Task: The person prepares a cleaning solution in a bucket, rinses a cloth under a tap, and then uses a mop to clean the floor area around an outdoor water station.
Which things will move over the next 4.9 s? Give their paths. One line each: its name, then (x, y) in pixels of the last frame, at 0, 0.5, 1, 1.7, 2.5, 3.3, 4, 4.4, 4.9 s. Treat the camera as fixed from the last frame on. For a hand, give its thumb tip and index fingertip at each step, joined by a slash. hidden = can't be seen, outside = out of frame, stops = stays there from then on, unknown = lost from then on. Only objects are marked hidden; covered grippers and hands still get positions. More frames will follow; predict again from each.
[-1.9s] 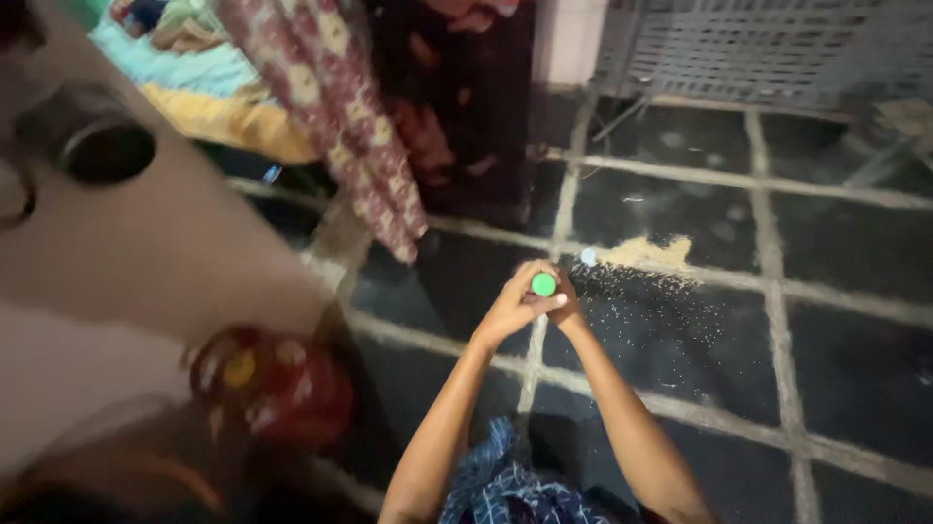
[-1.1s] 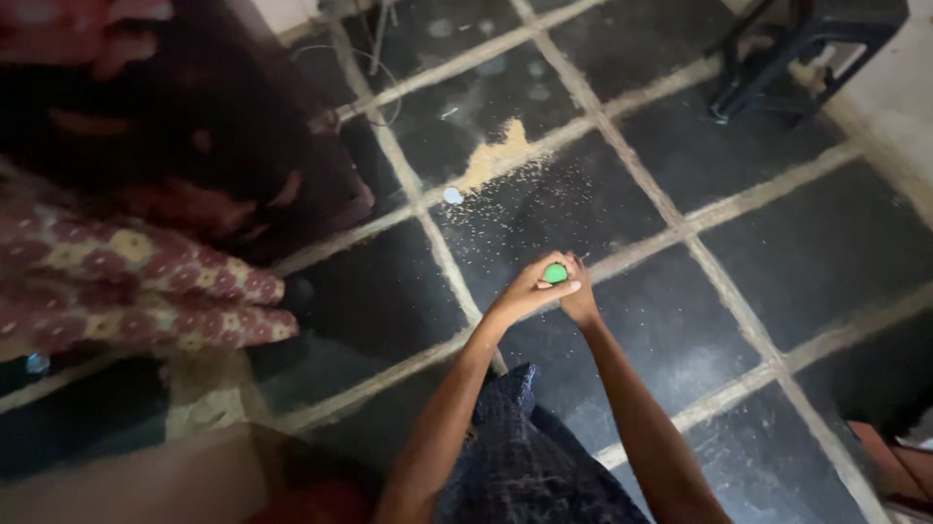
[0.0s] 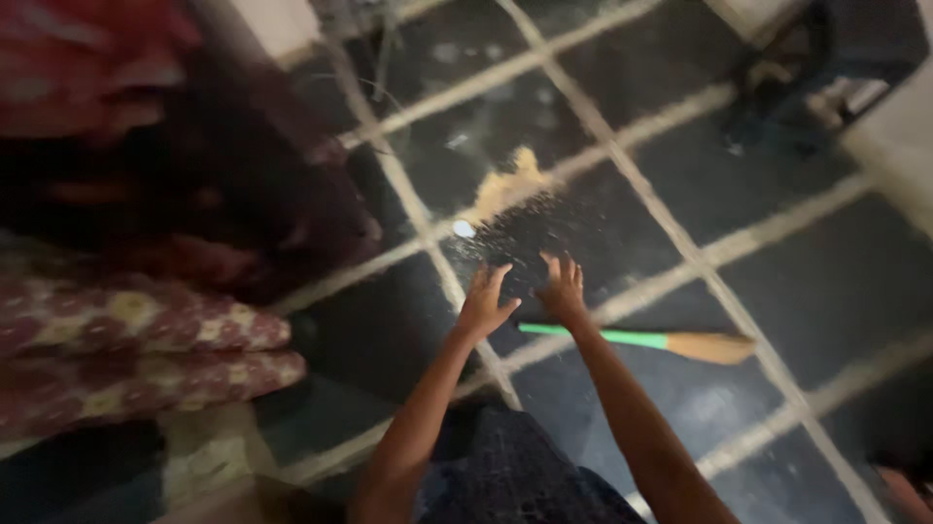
left hand: (519, 300)/(508, 261) (249, 257)/(191, 213) outside outside outside (356, 287)/(357, 234) (615, 472)/(669, 448) outside outside
right hand: (532, 290)/(544, 251) (291, 215)/(276, 156) outside outside (134, 34)/outside (439, 323)/(473, 288) (655, 494)/(727, 509) outside outside

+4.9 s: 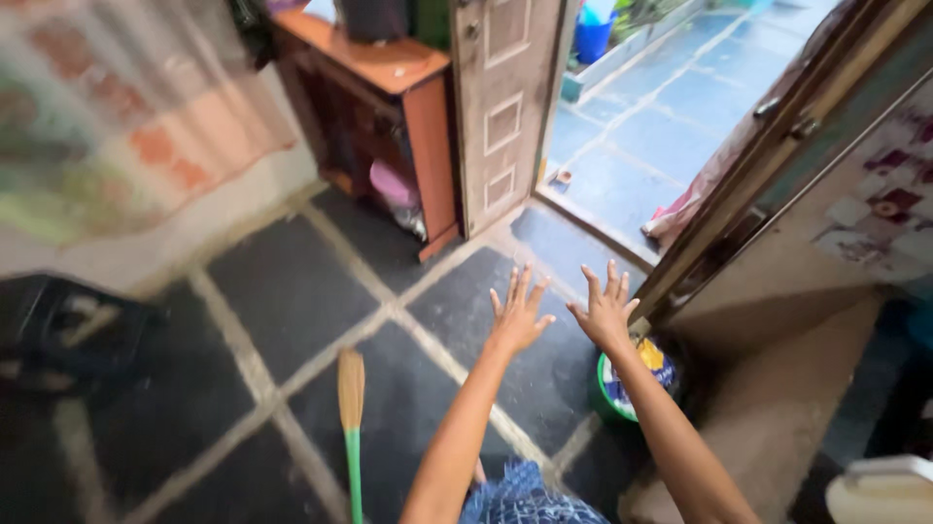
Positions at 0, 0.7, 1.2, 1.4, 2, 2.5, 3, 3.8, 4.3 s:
left hand: (554, 319)/(549, 276) (591, 172)/(593, 138) (619, 100)/(622, 73) (638, 70)/(642, 44) (694, 23)/outside outside outside outside outside
right hand: (569, 303)/(586, 264) (609, 163)/(636, 133) (630, 92)/(658, 64) (654, 61)/(681, 36) (706, 28)/(740, 6) (754, 1)/outside outside outside outside

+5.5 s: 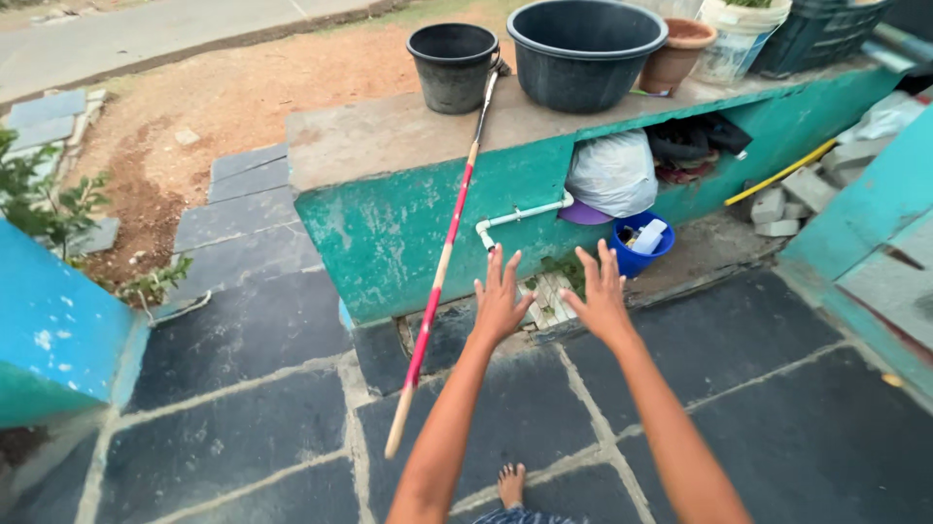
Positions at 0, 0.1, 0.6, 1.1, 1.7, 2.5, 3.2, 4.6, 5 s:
small black bucket: (452, 65) (452, 65) (452, 65) (452, 65) (437, 76) (553, 125) (528, 285) (485, 293) (485, 293)
left hand: (535, 302)/(516, 259) (542, 261)/(522, 220) (523, 178)/(509, 143) (489, 138)/(475, 109) (470, 145)/(448, 122) (535, 179)/(530, 166) (511, 284)/(490, 269) (498, 267)/(503, 279) (499, 304)/(500, 300)
right hand: (560, 298)/(578, 254) (566, 262)/(580, 219) (535, 157)/(541, 124) (469, 93)/(473, 62) (475, 100)/(480, 92) (603, 118)/(599, 105) (556, 287)/(547, 278) (520, 296)/(520, 301) (509, 297)/(506, 303)

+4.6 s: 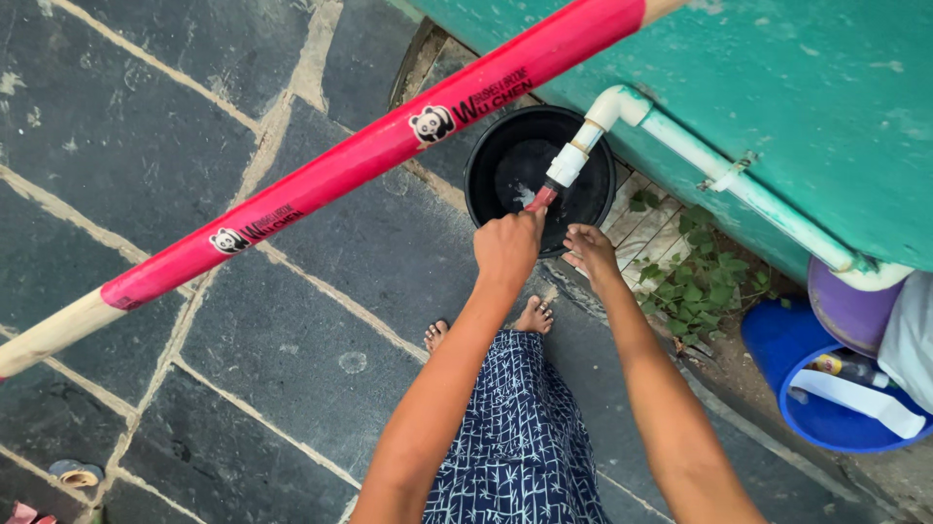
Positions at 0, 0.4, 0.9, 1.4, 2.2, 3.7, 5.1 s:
string mop with pink and wooden handle: (415, 134) (415, 134) (415, 134) (415, 134) (415, 134) (379, 148) hidden
red plastic tap handle: (536, 207) (530, 224) stops
left hand: (543, 209)/(524, 231) (525, 211)/(536, 206) (539, 193)/(546, 184) (532, 203)/(538, 194) (534, 202)/(538, 193) (456, 154)/(442, 72) unknown
right hand: (573, 231)/(571, 229) (570, 205)/(561, 203) (553, 188)/(544, 187) (554, 185)/(546, 184) (555, 183)/(548, 183) (643, 146)/(634, 131) unknown

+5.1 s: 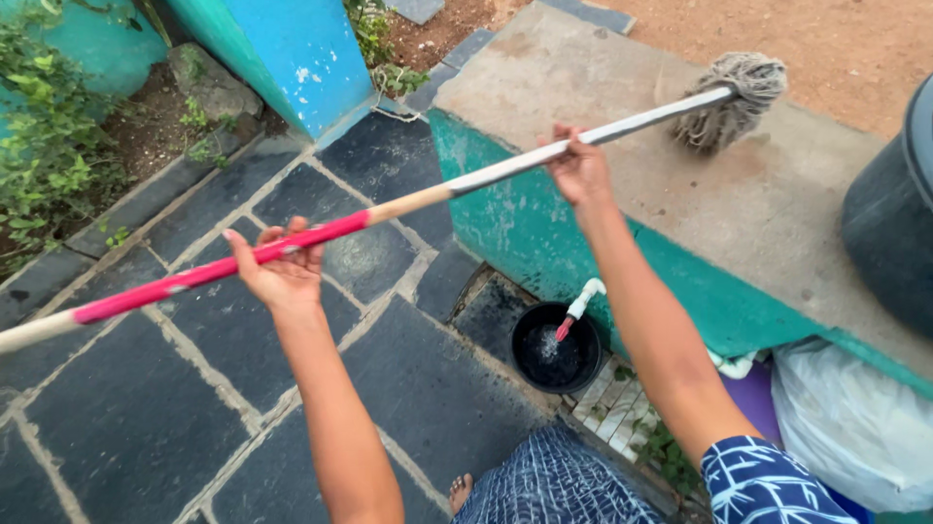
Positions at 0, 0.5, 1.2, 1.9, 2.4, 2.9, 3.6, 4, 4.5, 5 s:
string mop with pink and wooden handle: (401, 207) (222, 321) (373, 284) (542, 310) (557, 313) (612, 309) (630, 294) (608, 295) (598, 295) (600, 312)
left hand: (224, 237)/(279, 232) (239, 311)/(289, 307) (387, 280)/(393, 310) (571, 243)/(564, 260) (592, 276)/(574, 298) (665, 281)/(635, 298) (690, 267)/(657, 286) (660, 258)/(633, 281) (648, 259)/(630, 285) (647, 290)/(623, 274)
right hand: (572, 136)/(579, 129) (421, 284)/(433, 278) (529, 360)/(516, 359) (583, 351)/(588, 341) (546, 312)/(552, 312) (585, 300)/(593, 285) (595, 295)/(602, 280) (583, 289)/(585, 285) (572, 294)/(578, 283) (583, 276)/(619, 240)

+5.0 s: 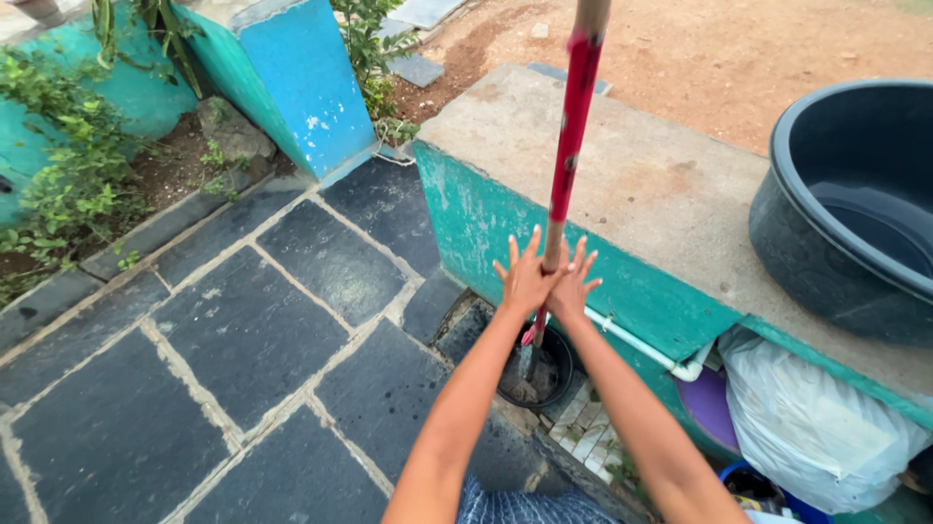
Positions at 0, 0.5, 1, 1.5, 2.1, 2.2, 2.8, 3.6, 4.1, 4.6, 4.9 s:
string mop with pink and wooden handle: (545, 298) (555, 303) (563, 293) (572, 287) (568, 300) (567, 304) (570, 303) (566, 319) (568, 293) (573, 303) (574, 288)
left hand: (573, 267)/(559, 260) (586, 285)/(581, 257) (597, 265)/(594, 234) (610, 243)/(598, 221) (598, 259)/(593, 233) (592, 269)/(591, 242) (598, 295)/(586, 263) (590, 310)/(595, 285) (607, 271)/(580, 252) (609, 287)/(599, 252) (613, 259)/(592, 239)
right hand: (531, 269)/(561, 238) (544, 286)/(568, 254) (553, 272)/(568, 236) (563, 252)/(577, 222) (558, 257)/(569, 237) (559, 272)/(575, 254) (557, 295)/(569, 278) (557, 321)/(567, 317) (560, 287)/(569, 271) (567, 292)/(574, 270) (567, 280)/(572, 255)

